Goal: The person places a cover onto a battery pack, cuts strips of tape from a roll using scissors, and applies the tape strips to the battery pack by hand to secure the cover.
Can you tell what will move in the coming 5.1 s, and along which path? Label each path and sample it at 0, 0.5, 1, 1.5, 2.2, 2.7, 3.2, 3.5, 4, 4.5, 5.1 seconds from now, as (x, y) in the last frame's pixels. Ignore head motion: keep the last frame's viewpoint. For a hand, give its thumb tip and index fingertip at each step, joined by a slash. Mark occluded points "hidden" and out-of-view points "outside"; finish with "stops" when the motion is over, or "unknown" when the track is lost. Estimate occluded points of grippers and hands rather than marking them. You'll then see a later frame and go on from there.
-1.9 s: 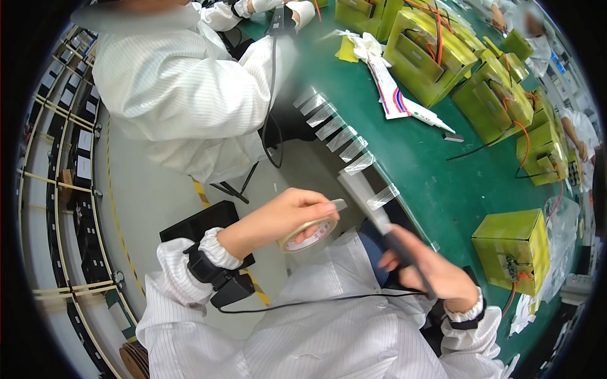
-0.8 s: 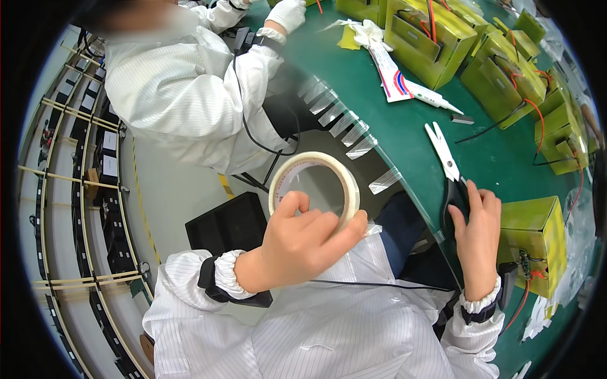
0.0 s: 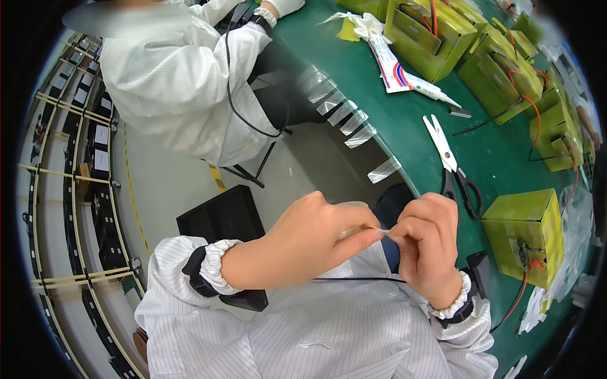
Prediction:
roll of clear filament tape: (347, 216) (336, 211) (352, 204) (337, 182) (328, 191) (330, 188) (326, 194) (328, 194) (281, 227) (373, 221) (368, 211)
black-handled scissors: (451, 165) (451, 165) (451, 165) (451, 165) (452, 155) (451, 194) (394, 205) (386, 193) (362, 228) (484, 209) (482, 216)
left hand: (371, 239)/(372, 234) (369, 214)/(370, 210) (373, 214)/(373, 188) (350, 178)/(356, 169) (343, 180)/(351, 175) (356, 162)/(347, 179) (354, 165)/(347, 180) (355, 165)/(347, 180) (307, 214)/(298, 224) (411, 184)/(401, 200) (402, 174)/(386, 193)
right hand: (394, 228)/(399, 226) (437, 182)/(444, 158) (396, 179)/(397, 177) (389, 139)/(394, 135) (440, 155)/(455, 139) (453, 242)/(467, 203) (413, 247)/(402, 226) (397, 223)/(397, 215) (378, 276)/(375, 237) (521, 262)/(461, 219) (511, 266)/(458, 227)

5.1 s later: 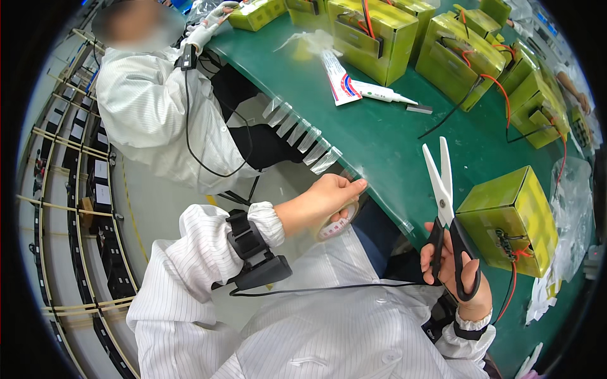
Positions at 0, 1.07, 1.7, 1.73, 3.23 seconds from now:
roll of clear filament tape: (337, 221) (320, 236) (288, 250) (285, 252) (338, 234)
black-handled scissors: (446, 210) (385, 239) (376, 244) (376, 244) (402, 254)
left hand: (366, 181)/(354, 201) (339, 207)/(343, 224) (310, 231)/(312, 245) (306, 231)/(308, 245) (347, 215)/(353, 222)
right hand: (485, 260)/(429, 226) (393, 276)/(390, 259) (383, 286)/(382, 257) (382, 295)/(379, 258) (407, 309)/(406, 268)

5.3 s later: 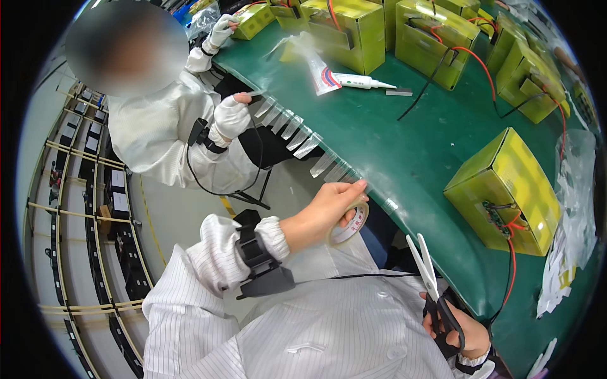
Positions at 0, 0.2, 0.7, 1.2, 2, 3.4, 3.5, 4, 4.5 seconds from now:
roll of clear filament tape: (348, 223) (338, 232) (329, 229) (329, 232) (313, 253) (356, 235) (356, 235) (340, 244) (335, 239)
black-handled scissors: (432, 289) (431, 286) (402, 258) (378, 239) (420, 243) (432, 235) (433, 236) (436, 238) (410, 268)
left hand: (362, 179)/(366, 203) (361, 191)/(353, 219) (344, 213)/(352, 218) (344, 219)/(349, 227) (323, 244)/(327, 252) (377, 198)/(374, 213) (376, 197)/(374, 213) (373, 199)/(355, 235) (351, 229)/(354, 227)
right hand: (455, 341)/(424, 296) (446, 336)/(424, 293) (404, 306)/(406, 265) (378, 282)/(393, 250) (410, 315)/(406, 248) (439, 297)/(427, 244) (437, 299)/(427, 244) (436, 297)/(429, 247) (411, 321)/(415, 279)

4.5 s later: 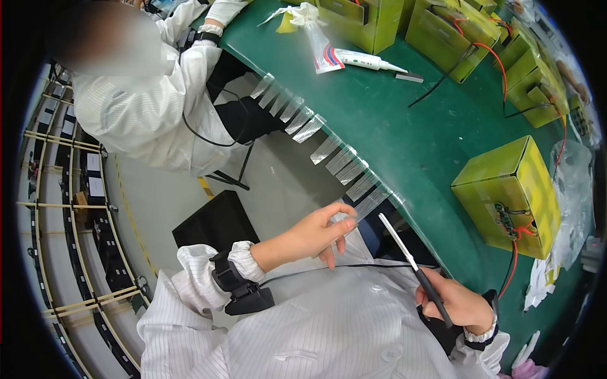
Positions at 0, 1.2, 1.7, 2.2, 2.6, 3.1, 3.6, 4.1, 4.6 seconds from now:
roll of clear filament tape: (334, 230) (274, 211) (376, 88) (391, 95) stops
black-handled scissors: (413, 262) (411, 281) (529, 329) (518, 281) (523, 280) (537, 265) (537, 265) hidden hidden
left hand: (353, 221)/(353, 217) (286, 236)/(298, 199) (381, 118)/(388, 87) unknown
right hand: (415, 317)/(415, 273) (418, 345)/(411, 282) (516, 350)/(518, 325) (509, 302)/(526, 285) (517, 292)/(531, 278) (531, 294)/(542, 279) (523, 242)/(571, 210) (516, 220)/(555, 185) (523, 213)/(552, 180)

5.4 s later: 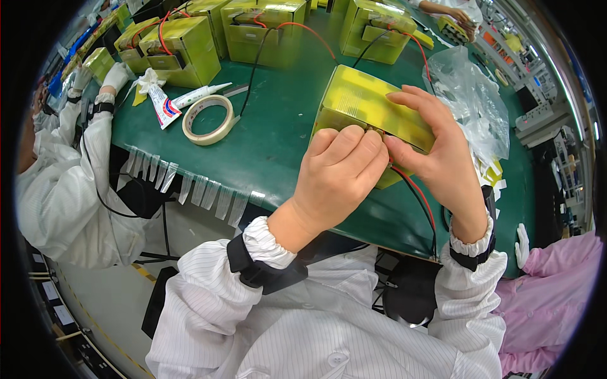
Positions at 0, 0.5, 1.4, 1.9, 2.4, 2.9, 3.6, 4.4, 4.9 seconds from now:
yellow battery pack with exposed circuit board: (372, 121) (376, 120) (375, 124) (376, 121) (375, 130) (381, 124) (379, 124) (394, 129) (372, 125)
left hand: (373, 160)/(379, 145) (366, 161)/(371, 148) (375, 153)/(381, 142) (366, 164)/(371, 143) (345, 128)/(353, 103) (359, 125)/(369, 109) (363, 159)/(368, 109) (363, 140)/(379, 84) (297, 284)/(267, 223)
right hand: (394, 139)/(399, 97) (394, 141)/(407, 101) (407, 139)/(413, 116) (408, 157)/(410, 145) (399, 162)/(393, 143) (393, 157)/(395, 155) (400, 161)/(405, 135) (492, 98)/(466, 95) (505, 196)/(470, 186)

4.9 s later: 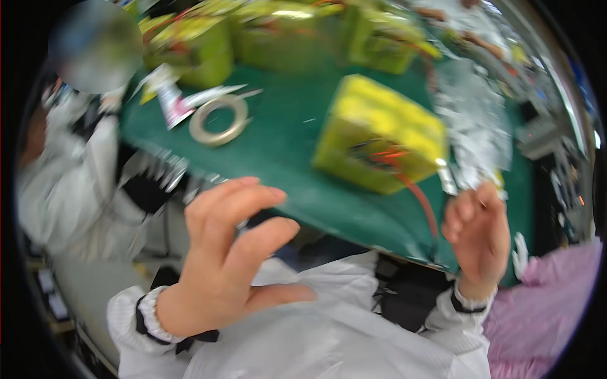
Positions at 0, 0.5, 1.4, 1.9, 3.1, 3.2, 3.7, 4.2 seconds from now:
strip of clear filament tape: hidden (257, 204) (374, 220) (381, 154) (388, 146) stops
left hand: (307, 279)/(285, 219) (247, 220)/(262, 224) (361, 235)/(351, 220) (374, 155)/(358, 152) (376, 145)/(360, 148) (377, 144)/(360, 147) (380, 143)/(356, 148) (381, 141)/(349, 151)
right hand: (501, 202)/(470, 192) (352, 226)/(341, 221) (391, 227)/(394, 218) (398, 165)/(406, 170) (397, 157)/(407, 165) stops

